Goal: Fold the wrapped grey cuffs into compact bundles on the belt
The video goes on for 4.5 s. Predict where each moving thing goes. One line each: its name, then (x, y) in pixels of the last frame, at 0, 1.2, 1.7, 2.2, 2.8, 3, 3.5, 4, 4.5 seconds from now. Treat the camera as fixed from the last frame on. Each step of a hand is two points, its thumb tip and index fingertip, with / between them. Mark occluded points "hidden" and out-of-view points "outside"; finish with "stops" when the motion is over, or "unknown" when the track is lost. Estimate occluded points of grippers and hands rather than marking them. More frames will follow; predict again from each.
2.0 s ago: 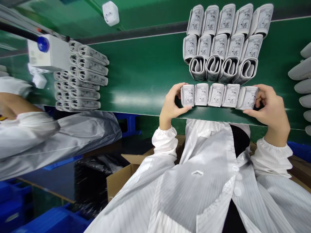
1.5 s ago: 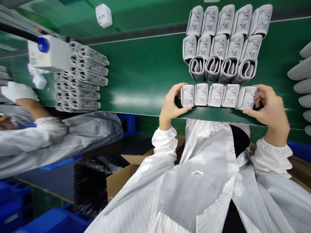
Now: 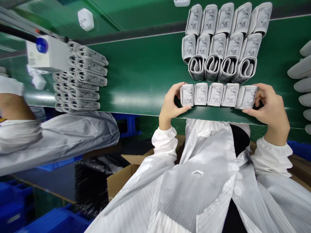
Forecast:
left hand: (190, 111)/(184, 83) (191, 111)/(183, 83) (189, 115)/(180, 84) (186, 117)/(178, 84) (189, 113)/(179, 84) (190, 111)/(179, 83) stops

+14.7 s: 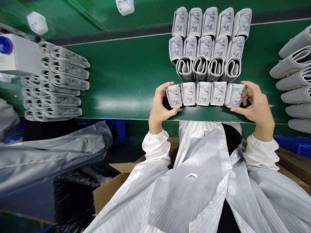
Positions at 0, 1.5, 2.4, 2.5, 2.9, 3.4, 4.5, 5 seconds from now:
row of five folded grey cuffs: (204, 94) (204, 94) (204, 93) (204, 93) (204, 93) (204, 94) (207, 98) (209, 102)
left hand: (180, 110)/(169, 84) (180, 110)/(169, 84) (180, 110)/(169, 84) (180, 110)/(169, 84) (180, 110)/(170, 84) (181, 113)/(171, 85) (182, 113)/(173, 87) (184, 116)/(177, 88)
right hand: (227, 110)/(238, 83) (227, 111)/(238, 83) (227, 111)/(239, 83) (227, 111)/(239, 83) (227, 111)/(238, 83) (227, 111)/(238, 83) (227, 112)/(238, 87) (225, 115)/(230, 94)

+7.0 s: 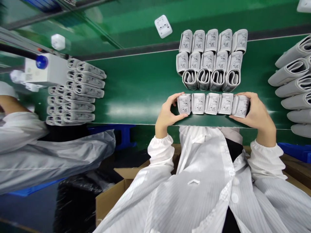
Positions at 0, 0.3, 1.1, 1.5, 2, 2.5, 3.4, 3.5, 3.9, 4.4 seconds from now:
left hand: (188, 118)/(181, 94) (188, 117)/(181, 94) (188, 117)/(181, 94) (188, 118)/(181, 94) (186, 118)/(178, 95) (184, 117)/(175, 96) stops

